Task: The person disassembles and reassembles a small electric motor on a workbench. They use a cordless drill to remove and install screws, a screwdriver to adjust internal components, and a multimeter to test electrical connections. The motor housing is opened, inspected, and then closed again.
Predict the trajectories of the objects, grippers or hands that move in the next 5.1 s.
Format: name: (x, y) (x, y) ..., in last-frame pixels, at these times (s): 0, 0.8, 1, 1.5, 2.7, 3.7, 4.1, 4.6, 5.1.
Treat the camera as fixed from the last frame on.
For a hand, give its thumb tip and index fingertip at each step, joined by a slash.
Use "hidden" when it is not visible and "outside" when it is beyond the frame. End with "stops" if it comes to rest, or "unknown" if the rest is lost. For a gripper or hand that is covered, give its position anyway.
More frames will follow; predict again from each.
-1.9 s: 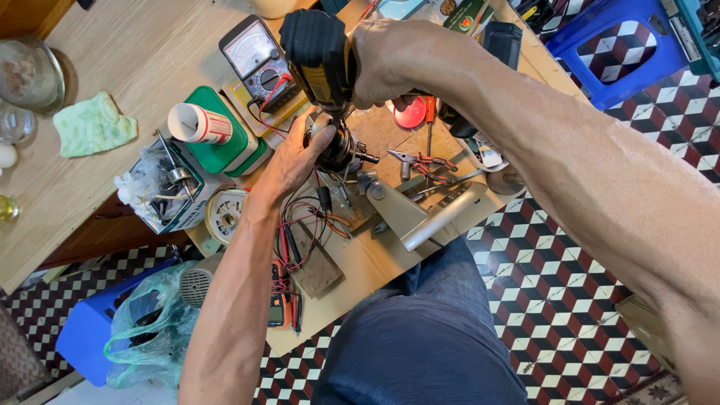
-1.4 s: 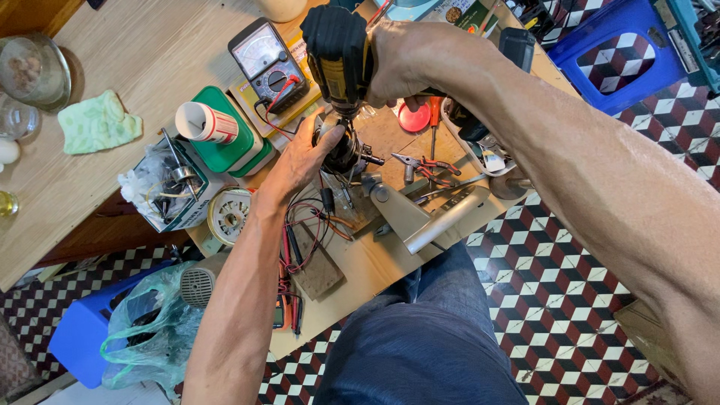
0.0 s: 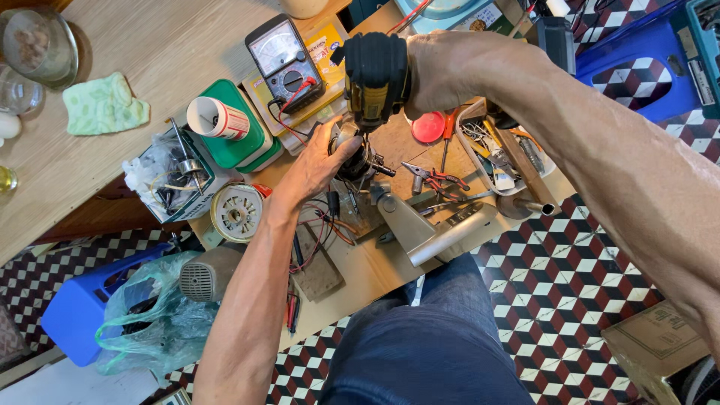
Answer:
yellow and black cordless drill: (394, 79) (396, 89) (409, 96) (456, 111) (500, 124) (485, 109) stops
small electric motor with shaft: (352, 154) (348, 148) (351, 148) (352, 149) (323, 163) (347, 170) (383, 169) (435, 178) (434, 190)
left hand: (355, 141)/(340, 115) (353, 144)/(339, 116) (356, 143)/(340, 115) (355, 146)/(342, 118) (310, 167)/(287, 148) (357, 206)/(356, 202) (347, 194)/(352, 197) (376, 187)/(388, 176) (385, 181)/(398, 181)
right hand: (417, 113)/(417, 90) (423, 111)/(415, 90) (422, 114)/(400, 90) (461, 132)/(443, 106) (498, 153)/(525, 136) (355, 178)/(363, 135) (385, 174)/(392, 141) (465, 177)/(465, 162) (456, 204)/(465, 172)

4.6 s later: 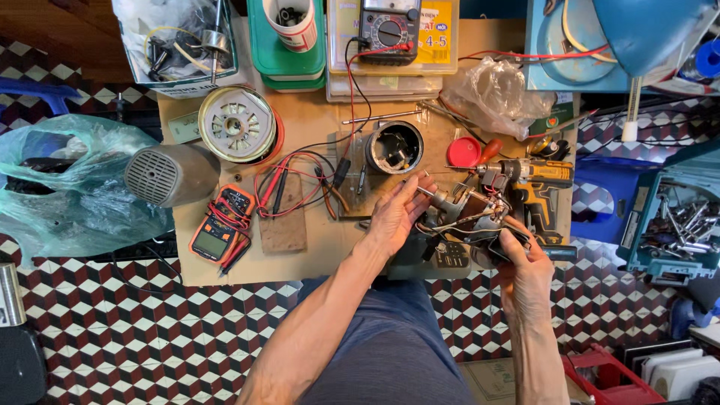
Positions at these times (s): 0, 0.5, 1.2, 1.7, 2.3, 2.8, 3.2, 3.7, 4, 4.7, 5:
small electric motor with shaft: (472, 214) (461, 221) (438, 232) (363, 223) (368, 222) (380, 210) (387, 206) (389, 202) (386, 197) (374, 198) (372, 199)
left hand: (410, 181)/(422, 176) (415, 178)/(423, 183) (436, 227)/(431, 214) (339, 206)/(364, 207) (351, 194)/(372, 206) (343, 178)/(366, 197) (343, 221)/(354, 223) (371, 194)/(376, 189) (376, 185)/(380, 181) (353, 189)/(362, 184) (353, 195)/(362, 188)
right hand: (507, 235)/(506, 218) (487, 253)/(503, 227) (430, 259)/(473, 232) (416, 247)/(428, 224) (378, 234)/(385, 213) (391, 221)/(404, 200) (398, 216)/(415, 205) (398, 214)/(412, 202) (410, 210)/(406, 202) (419, 215)/(406, 211) (417, 215)/(408, 210)

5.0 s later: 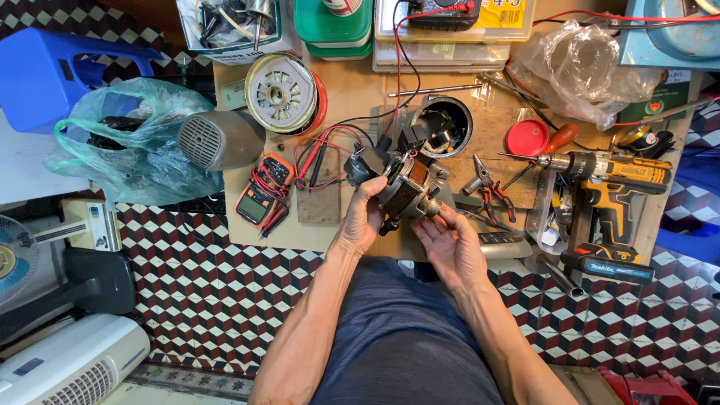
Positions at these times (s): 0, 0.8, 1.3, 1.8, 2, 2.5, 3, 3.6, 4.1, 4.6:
small electric motor with shaft: (399, 187) (397, 192) (384, 196) (374, 193) (373, 192) (377, 192) (395, 194) (407, 191) (417, 191) (420, 194)
red-handled needle-nose pliers: (489, 187) (489, 187) (489, 187) (489, 187) (489, 187) (489, 187) (489, 187) (494, 181) (506, 206) (482, 213)
left hand: (378, 181)/(391, 175) (369, 192)/(385, 174) (340, 165)/(380, 167) (335, 147)/(382, 153) (336, 146)/(383, 153) (336, 145)/(382, 152) (377, 178)/(391, 178) (401, 167)/(406, 167) (407, 170)/(407, 171) (414, 176)/(410, 170)
right hand: (446, 210)/(437, 204) (436, 222)/(428, 208) (418, 233)/(416, 217) (409, 227)/(406, 216) (408, 225)/(405, 215) (411, 224)/(407, 214) (432, 215)/(424, 211) (491, 208)/(510, 186) (492, 236)/(504, 218) (460, 231)/(463, 225)

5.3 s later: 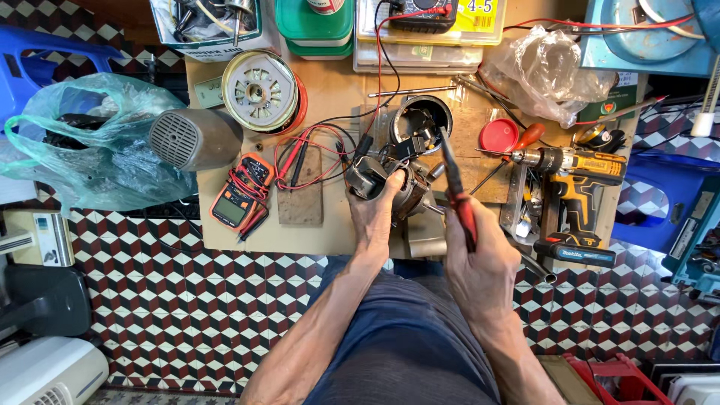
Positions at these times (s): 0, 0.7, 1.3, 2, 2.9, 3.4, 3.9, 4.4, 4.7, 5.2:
red-handled needle-nose pliers: (458, 194) (432, 202) (489, 173) (467, 174) stops
left hand: (399, 176)/(385, 166) (397, 175)/(386, 167) (370, 161)/(376, 173) (364, 157)/(379, 169) (355, 160)/(377, 164) (354, 159)/(386, 163) (357, 157)/(380, 161) (363, 158)/(384, 161) (367, 159)/(393, 165) (372, 158)/(398, 162)
right hand: (449, 220)/(456, 204) (431, 224)/(440, 220) (488, 181)/(496, 178) (452, 212)/(448, 219) (447, 225)/(441, 223) (450, 214)/(442, 247) (441, 231)/(438, 230) (447, 237)/(444, 233) (447, 227)/(446, 230) (465, 226)/(454, 233)

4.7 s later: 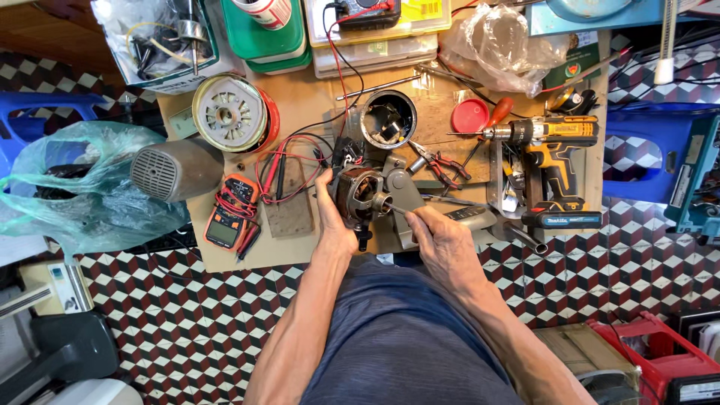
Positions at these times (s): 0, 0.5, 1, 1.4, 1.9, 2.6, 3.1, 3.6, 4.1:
yellow and black cordless drill: (556, 146) (556, 146) (545, 152) (649, 202) (601, 182) (597, 168) stops
small electric motor with shaft: (358, 194) (362, 192) (349, 189) (349, 190) (363, 186) (370, 172) stops
wooden-handled hammer: (533, 180) (533, 180) (533, 180) (533, 180) (533, 180) (559, 151) (477, 185) (473, 189) (486, 185)
left hand: (325, 170)/(353, 170) (330, 168)/(357, 165) (316, 172)/(343, 167) (317, 169)/(338, 163) (332, 167)/(350, 162) (336, 160)/(353, 163) stops
right hand: (410, 219)/(412, 221) (430, 213)/(424, 222) (533, 181)/(558, 168) (608, 215)/(626, 223) (575, 197)/(595, 195) (551, 175)/(562, 158) (465, 203)/(475, 180) (463, 207)/(475, 183) (484, 204)/(489, 188)

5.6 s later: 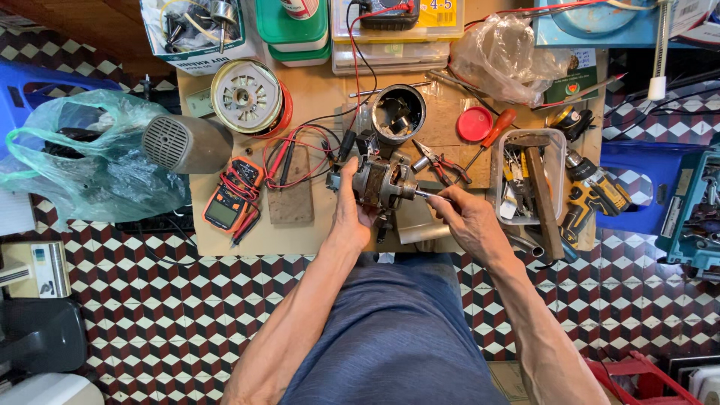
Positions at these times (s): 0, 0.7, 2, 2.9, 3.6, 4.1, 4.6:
small electric motor with shaft: (378, 183) (375, 192) (382, 190) (382, 189) (350, 177) (347, 176) (341, 172)
round metal cup housing: (397, 114) (397, 114) (397, 114) (397, 114) (397, 114) (401, 137) (387, 145)
left hand: (351, 163)/(368, 171) (346, 169)/(373, 175) (352, 170)/(377, 173) (355, 168)/(374, 170) (312, 169)/(339, 167) (312, 172)/(329, 164) (317, 174)/(312, 172)
right hand: (437, 201)/(438, 209) (427, 205)/(431, 223) (447, 205)/(449, 238) (450, 205)/(441, 226) (447, 158)/(436, 167) (424, 138)/(431, 146) (389, 182)/(390, 162)

